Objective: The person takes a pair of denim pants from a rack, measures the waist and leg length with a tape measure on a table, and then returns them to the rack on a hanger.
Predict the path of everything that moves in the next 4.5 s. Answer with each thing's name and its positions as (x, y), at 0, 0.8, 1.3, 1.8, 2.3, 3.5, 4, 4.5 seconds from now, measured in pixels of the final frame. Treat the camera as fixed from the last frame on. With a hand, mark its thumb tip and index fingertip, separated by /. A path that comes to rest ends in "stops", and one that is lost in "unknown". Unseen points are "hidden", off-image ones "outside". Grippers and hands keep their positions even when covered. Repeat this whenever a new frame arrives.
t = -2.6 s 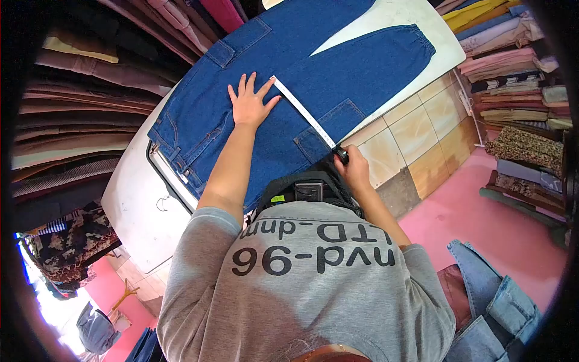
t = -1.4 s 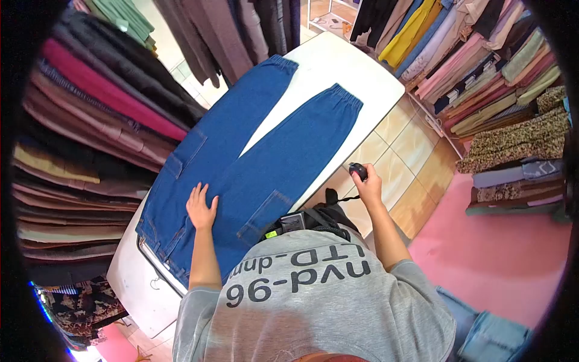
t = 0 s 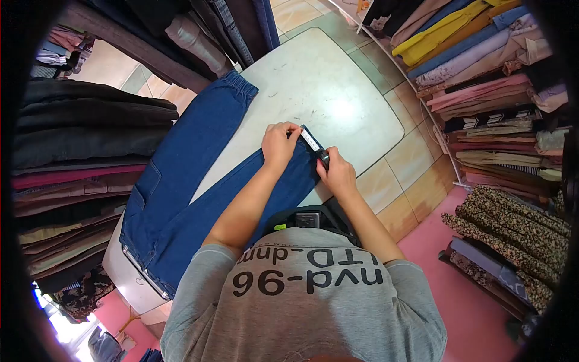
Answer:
black retractable tape measure: (323, 157) (324, 156) (324, 157) (334, 166) (337, 170) stops
right hand: (319, 161)/(329, 154) (319, 160)/(329, 154) (319, 161)/(331, 156) (330, 170)/(340, 165) (331, 174)/(340, 167) (332, 174)/(341, 166) stops

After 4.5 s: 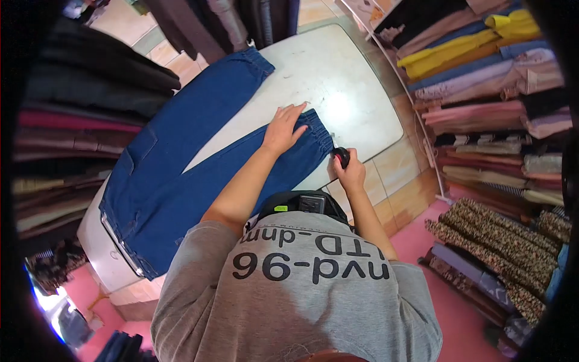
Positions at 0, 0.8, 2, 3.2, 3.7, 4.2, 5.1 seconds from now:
black retractable tape measure: (341, 156) (358, 147) (140, 257) (137, 246) (138, 245) stops
left hand: (303, 124)/(302, 103) (181, 255)/(171, 251) (137, 260)/(140, 255) (137, 261)/(127, 256) stops
right hand: (335, 157)/(345, 151) (354, 146)/(355, 143) (141, 261)/(138, 255) (139, 248)/(136, 243) (139, 247)/(137, 243) stops

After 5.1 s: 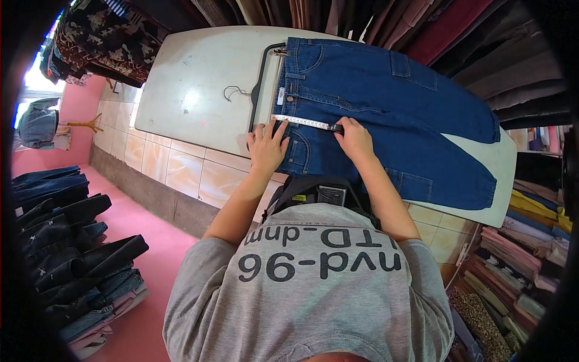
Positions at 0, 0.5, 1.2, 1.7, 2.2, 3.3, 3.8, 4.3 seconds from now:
black retractable tape measure: (338, 129) (349, 132) (378, 141) (391, 147) (401, 151) (419, 159) stops
right hand: (337, 133)/(341, 126) (348, 136)/(351, 129) (376, 145)/(379, 137) (389, 152)/(392, 144) (399, 156)/(403, 148) (416, 163)/(420, 156) stops

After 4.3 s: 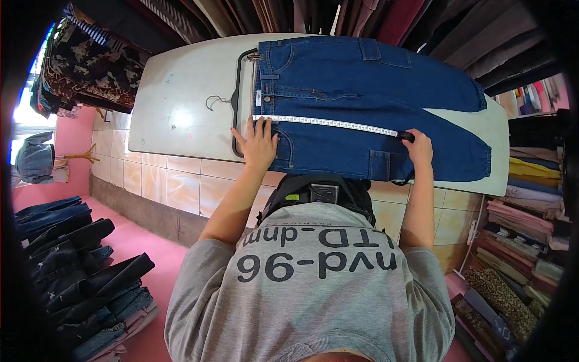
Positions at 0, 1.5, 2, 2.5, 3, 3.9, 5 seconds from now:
black retractable tape measure: (406, 136) (440, 144) (454, 147) (466, 150) (479, 154) (484, 158) (474, 149)
right hand: (405, 140)/(408, 133) (438, 148)/(440, 141) (453, 152)/(454, 145) (464, 154)/(465, 148) (477, 157)/(478, 151) (483, 162)/(484, 154) (472, 153)/(474, 145)

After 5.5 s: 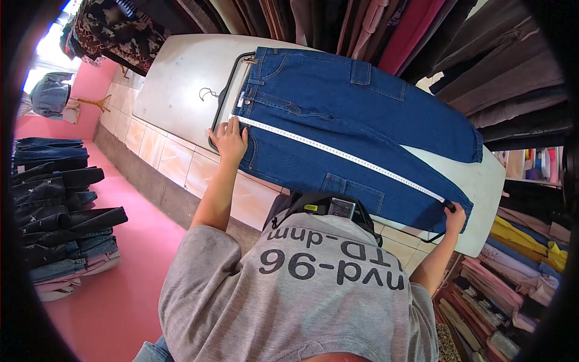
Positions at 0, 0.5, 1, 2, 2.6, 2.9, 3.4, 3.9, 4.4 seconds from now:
black retractable tape measure: (450, 205) (449, 205) (449, 204) (452, 207) (465, 216) (470, 217) stops
left hand: (243, 130)/(236, 118) (247, 135)/(245, 120) (252, 134)/(245, 120) (255, 132)/(249, 121) (257, 136)/(248, 120) (260, 138)/(247, 119) unknown
right hand: (447, 209)/(452, 202) (446, 210)/(452, 203) (446, 208)/(451, 202) (448, 210)/(453, 203) (461, 220)/(466, 213) (466, 221)/(470, 214) stops

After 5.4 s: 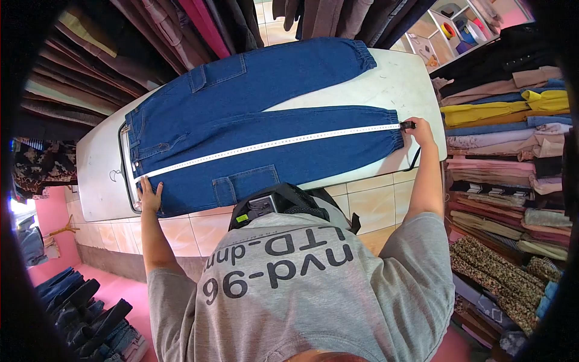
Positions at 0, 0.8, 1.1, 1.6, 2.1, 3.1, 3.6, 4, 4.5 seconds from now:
blue denim cargo pants: (233, 118) (233, 118) (233, 118) (233, 118) (241, 114) (245, 121) outside outside outside
black clip hanger: (123, 170) (123, 170) (123, 170) (114, 165) (107, 139) (203, 60) hidden hidden hidden
black retractable tape measure: (408, 125) (406, 124) (405, 125) (481, 101) (468, 106) (426, 146) (426, 146) (426, 146) hidden
left hand: (161, 184)/(145, 175) (147, 195)/(130, 200) (137, 198)/(133, 209) (118, 203)/(123, 196) (94, 217)/(103, 212) (58, 134)/(79, 125) (252, 109)/(258, 80) (222, 144)/(207, 120) (220, 158)/(190, 140)
right hand: (407, 131)/(406, 122) (405, 132)/(406, 122) (402, 132)/(405, 123) (475, 102)/(485, 95) (467, 107)/(474, 107) (327, 55)/(314, 55) unknown

